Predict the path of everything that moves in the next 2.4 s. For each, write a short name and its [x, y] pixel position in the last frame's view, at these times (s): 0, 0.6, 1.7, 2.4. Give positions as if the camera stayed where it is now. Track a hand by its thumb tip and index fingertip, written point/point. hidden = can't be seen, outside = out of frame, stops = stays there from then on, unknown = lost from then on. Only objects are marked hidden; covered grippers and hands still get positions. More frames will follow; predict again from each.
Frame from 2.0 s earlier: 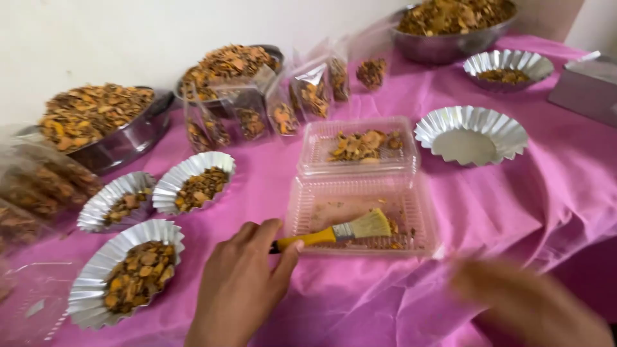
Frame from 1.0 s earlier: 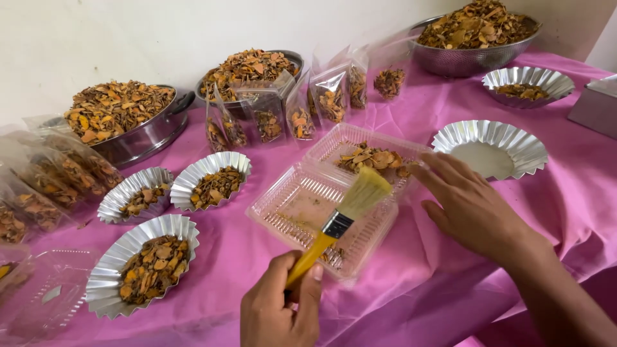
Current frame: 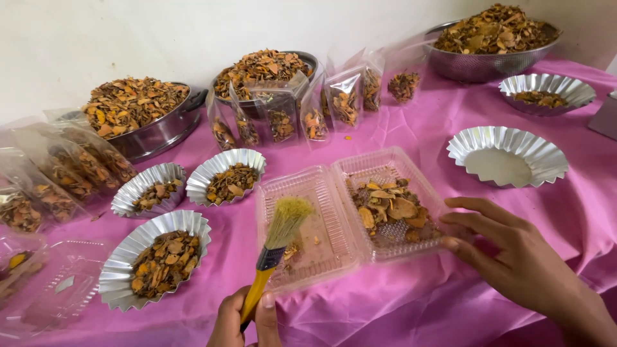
yellow-handled paintbrush: [266, 268] [268, 270] [347, 154] [349, 152]
clear plastic clamshell container with dried slices: [345, 214] [371, 226] [369, 216] [373, 218]
left hand: [269, 295]/[261, 290] [277, 289]/[277, 282] [311, 169]/[321, 157] [317, 168]/[324, 157]
right hand: [451, 247]/[438, 222] [477, 287]/[451, 243] [434, 207]/[429, 199] unknown

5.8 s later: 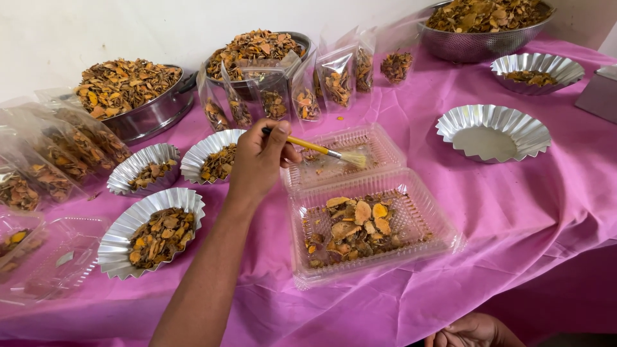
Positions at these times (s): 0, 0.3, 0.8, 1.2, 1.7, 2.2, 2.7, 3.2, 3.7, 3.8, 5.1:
yellow-handled paintbrush: [319, 148] [318, 143] [321, 154] [312, 129] [296, 128] [321, 121] [316, 119] [323, 120] [319, 118] [325, 127] [321, 126]
left hand: [287, 125]/[293, 136] [284, 124]/[292, 131] [289, 128]/[294, 141] [275, 122]/[279, 120] [270, 101]/[270, 104] [329, 121]/[323, 126] [333, 140]/[324, 140] [336, 154]/[326, 152] [330, 150]/[322, 148] [329, 154]/[326, 151] [324, 160]/[316, 155]

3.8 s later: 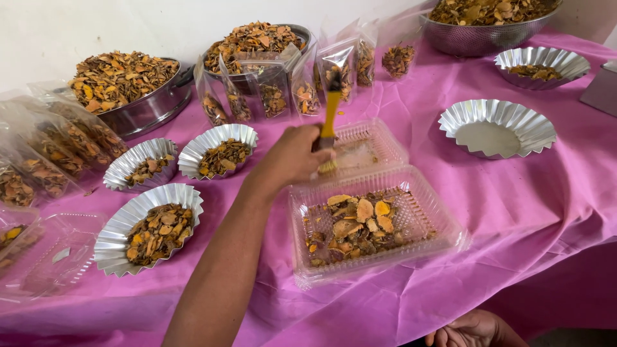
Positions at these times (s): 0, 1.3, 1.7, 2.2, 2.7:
yellow-handled paintbrush: [329, 123] [325, 122] [301, 105] [285, 105] [287, 105]
left hand: [333, 152]/[329, 148] [327, 157]/[320, 152] [314, 135]/[305, 137] [309, 124]/[303, 122] [295, 94]/[306, 109]

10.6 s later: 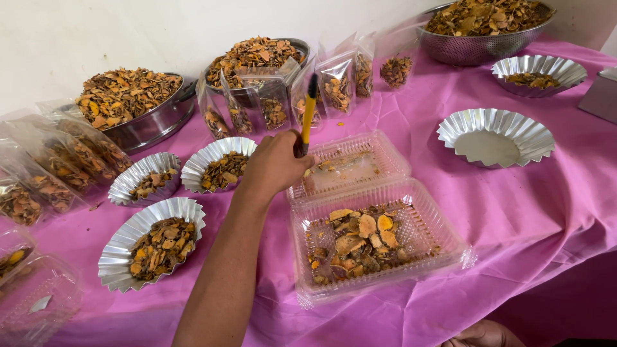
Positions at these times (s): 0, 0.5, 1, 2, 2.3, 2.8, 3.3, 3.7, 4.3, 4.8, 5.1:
yellow-handled paintbrush: [307, 133] [318, 138] [316, 133] [312, 141] [313, 143] [315, 143] [299, 142] [294, 136] [306, 153] [309, 136] [299, 132]
left hand: [314, 161]/[304, 160] [318, 166]/[311, 158] [316, 162]/[306, 158] [303, 166]/[311, 165] [308, 165]/[312, 163] [314, 167]/[313, 163] [312, 168]/[300, 160] [311, 159]/[302, 159] [313, 172]/[313, 171] [317, 156]/[315, 159] [323, 125]/[313, 148]

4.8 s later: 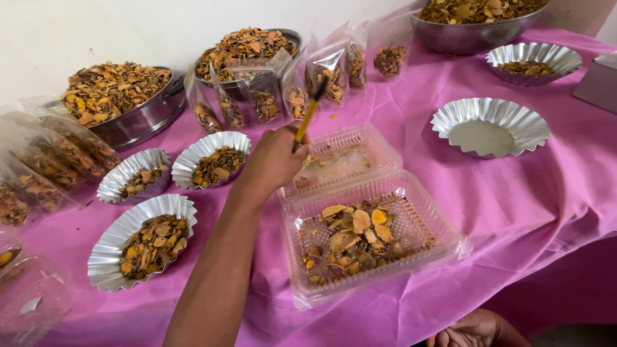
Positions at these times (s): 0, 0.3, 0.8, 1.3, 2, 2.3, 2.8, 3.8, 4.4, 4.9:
yellow-handled paintbrush: [302, 130] [291, 126] [296, 129] [301, 141] [285, 134] [304, 149] [303, 145] [302, 145] [280, 128] [287, 133]
left hand: [311, 150]/[309, 153] [315, 119]/[307, 142] [312, 136]/[301, 141] [312, 145]/[304, 155] [305, 141]/[305, 145] [316, 162]/[313, 166] [320, 162]/[315, 166] [313, 156]/[304, 164] [304, 137]/[298, 149] [312, 138]/[296, 156]

